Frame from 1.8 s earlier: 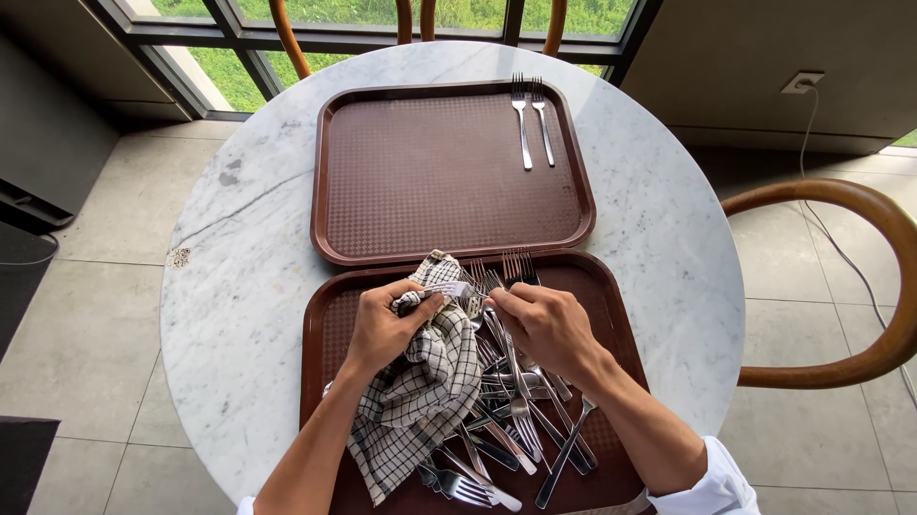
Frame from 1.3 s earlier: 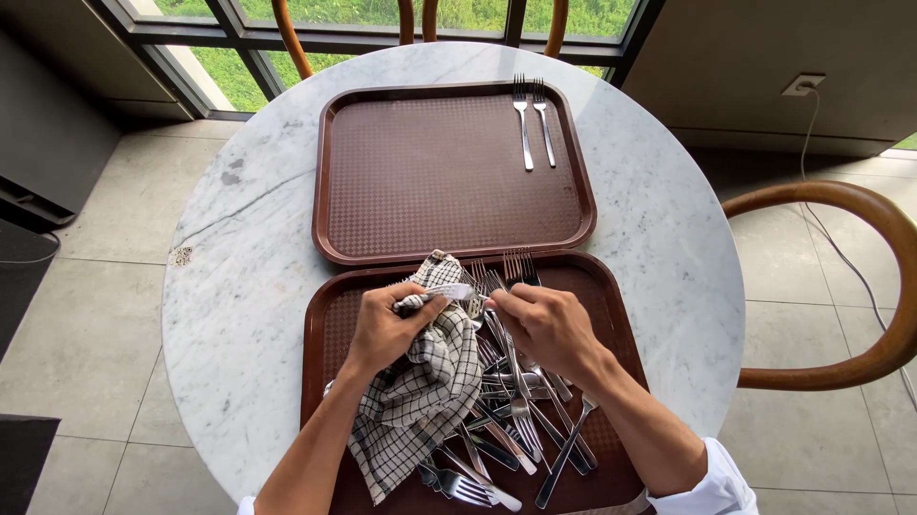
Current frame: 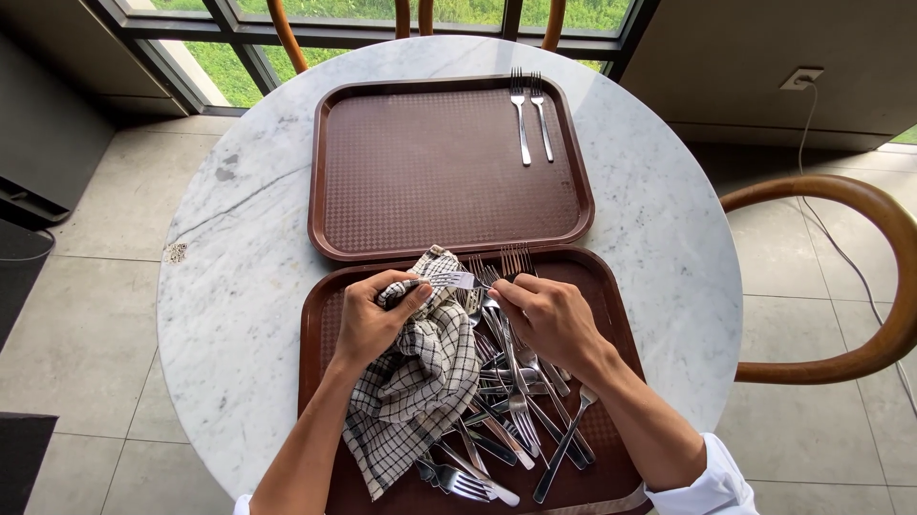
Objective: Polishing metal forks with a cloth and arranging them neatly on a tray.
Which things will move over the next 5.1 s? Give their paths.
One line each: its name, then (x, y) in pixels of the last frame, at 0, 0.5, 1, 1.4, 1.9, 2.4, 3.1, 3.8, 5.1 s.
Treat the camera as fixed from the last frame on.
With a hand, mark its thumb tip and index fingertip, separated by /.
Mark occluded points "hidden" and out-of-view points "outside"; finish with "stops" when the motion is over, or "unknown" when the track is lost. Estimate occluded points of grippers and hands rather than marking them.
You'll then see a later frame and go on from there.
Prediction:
metal fork: (489, 289) (486, 293) (472, 305) (487, 294) (482, 300) (479, 299) (472, 307) (512, 269) (491, 290)
left hand: (433, 282)/(427, 286) (437, 288)/(429, 286) (458, 297)/(450, 306) (444, 291)/(434, 299) (453, 298)/(445, 305) (454, 293)/(445, 303) (459, 298)/(452, 305) (424, 284)/(431, 272) (458, 315)/(457, 314)
right hand: (499, 294)/(498, 297) (493, 299)/(492, 303) (479, 312)/(478, 311) (493, 300)/(493, 300) (491, 306)/(488, 307) (488, 305)/(489, 309) (484, 315)/(477, 313) (513, 265)/(506, 263) (490, 287)/(486, 287)

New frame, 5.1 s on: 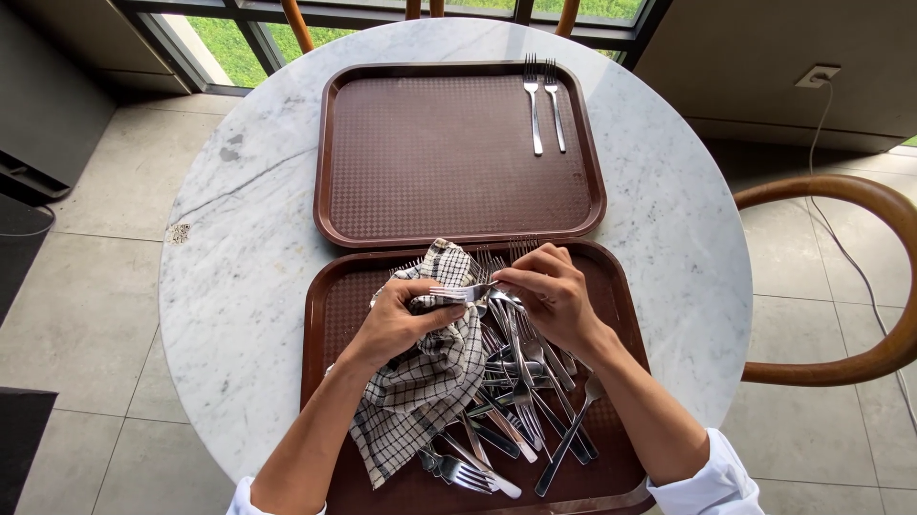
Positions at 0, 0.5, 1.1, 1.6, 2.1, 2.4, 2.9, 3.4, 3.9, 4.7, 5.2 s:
left hand: (468, 308)/(466, 307) (470, 314)/(466, 316) (460, 309)/(460, 309) (465, 309)/(466, 306) (468, 318)/(468, 314) (445, 299)/(446, 282) (440, 291)/(441, 285) (451, 299)/(451, 294) (467, 302)/(466, 299) (460, 302)/(458, 303) (468, 307)/(466, 308)

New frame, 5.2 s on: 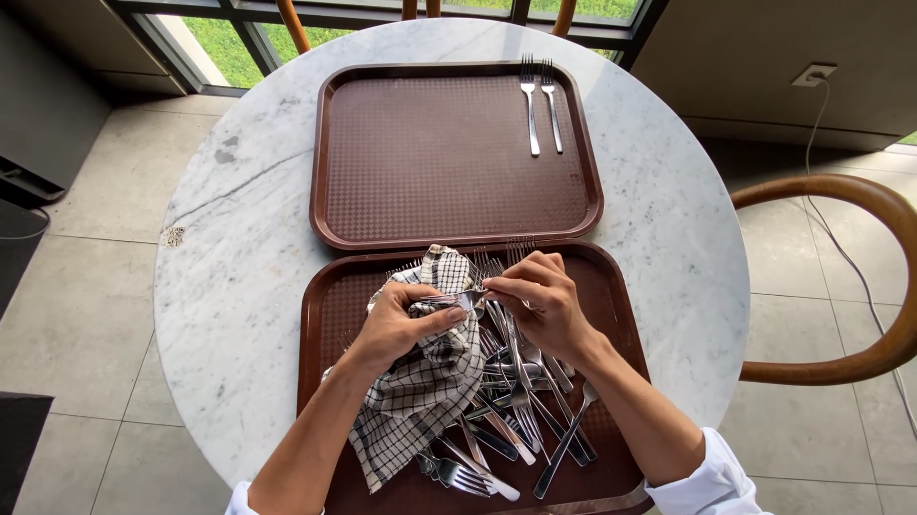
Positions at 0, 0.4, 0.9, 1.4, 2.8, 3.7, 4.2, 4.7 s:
metal fork: (494, 292) (498, 289) (505, 283) (515, 276) (491, 292) stops
left hand: (465, 309)/(463, 310) (461, 310)/(459, 307) (455, 308)/(457, 288) (440, 296)/(439, 286) (468, 313)/(467, 297) stops
right hand: (488, 288)/(486, 288) (496, 286)/(494, 284) (502, 283)/(502, 281) (511, 274)/(509, 272) (489, 291)/(487, 289) (492, 292)/(490, 290) (486, 297)/(485, 295) (488, 296)/(485, 295)

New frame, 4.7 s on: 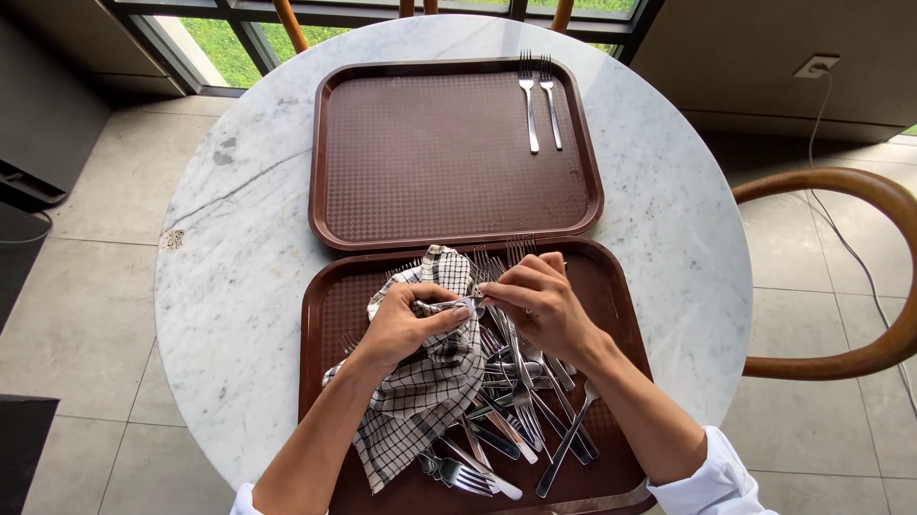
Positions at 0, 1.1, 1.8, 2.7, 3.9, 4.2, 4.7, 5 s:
black-and-white checked cloth: (423, 370) (414, 332) (420, 368) (423, 363) stops
metal fork: (489, 298) (500, 282) (466, 306) (462, 317) stops
left hand: (468, 312)/(467, 301) (357, 265)/(361, 272) (466, 274)/(459, 299) (433, 287)/(433, 280) (408, 271)/(409, 274) (414, 271)/(409, 279) (409, 275)/(407, 277) (410, 266)/(413, 276)
right hand: (488, 296)/(484, 295) (501, 287)/(485, 281) (466, 312)/(470, 340) (465, 333)/(465, 352) (466, 323)/(483, 349) stops

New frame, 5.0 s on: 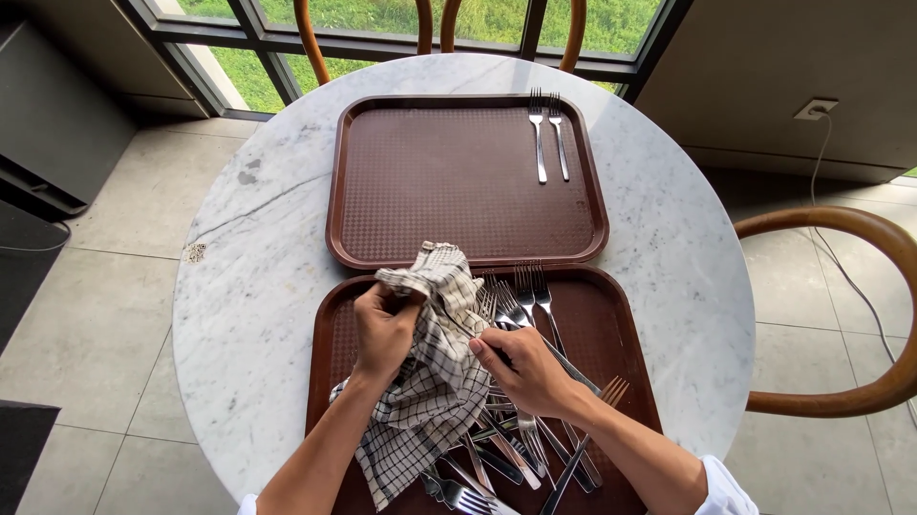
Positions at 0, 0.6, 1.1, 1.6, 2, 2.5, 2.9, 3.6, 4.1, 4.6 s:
black-and-white checked cloth: (428, 372) (430, 373) (432, 381) (435, 375) (429, 377) (431, 378) (428, 374) (412, 362) (423, 376) (425, 375)
metal fork: (470, 336) (472, 335) (471, 337) (482, 314) (462, 319) (468, 325) (471, 325) (479, 320) (458, 330) (453, 322)
left hand: (424, 284)/(426, 294) (435, 300)/(430, 308) (453, 308)/(446, 308) (459, 306)/(452, 298) (435, 299)/(432, 307) (457, 314)/(449, 310) (438, 294)/(432, 307) (365, 255)/(363, 281) (424, 284)/(424, 303) (414, 276)/(408, 307)
right hand: (474, 342)/(490, 371) (476, 342)/(492, 370) (471, 347)/(491, 372) (488, 321)/(493, 358) (484, 326)/(493, 361) (489, 332)/(512, 359) (491, 332)/(517, 359) (498, 328)/(515, 362) (472, 340)/(484, 369) (472, 343)/(492, 374)

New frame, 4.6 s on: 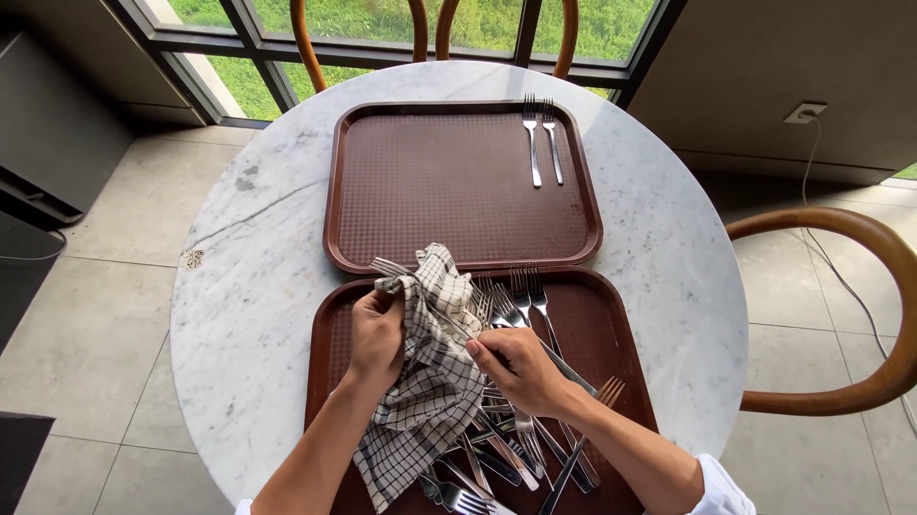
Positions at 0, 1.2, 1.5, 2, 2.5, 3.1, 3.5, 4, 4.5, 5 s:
metal fork: (451, 323) (454, 324) (456, 317) (455, 321) (460, 319) (442, 306) stops
left hand: (412, 278)/(407, 308) (457, 301)/(445, 324) (469, 305)/(447, 331) (436, 290)/(433, 309) (483, 315)/(467, 328) (468, 309)/(453, 326) (471, 312)/(466, 321) (413, 283)/(417, 311) (440, 292)/(434, 317) (451, 299)/(440, 319)

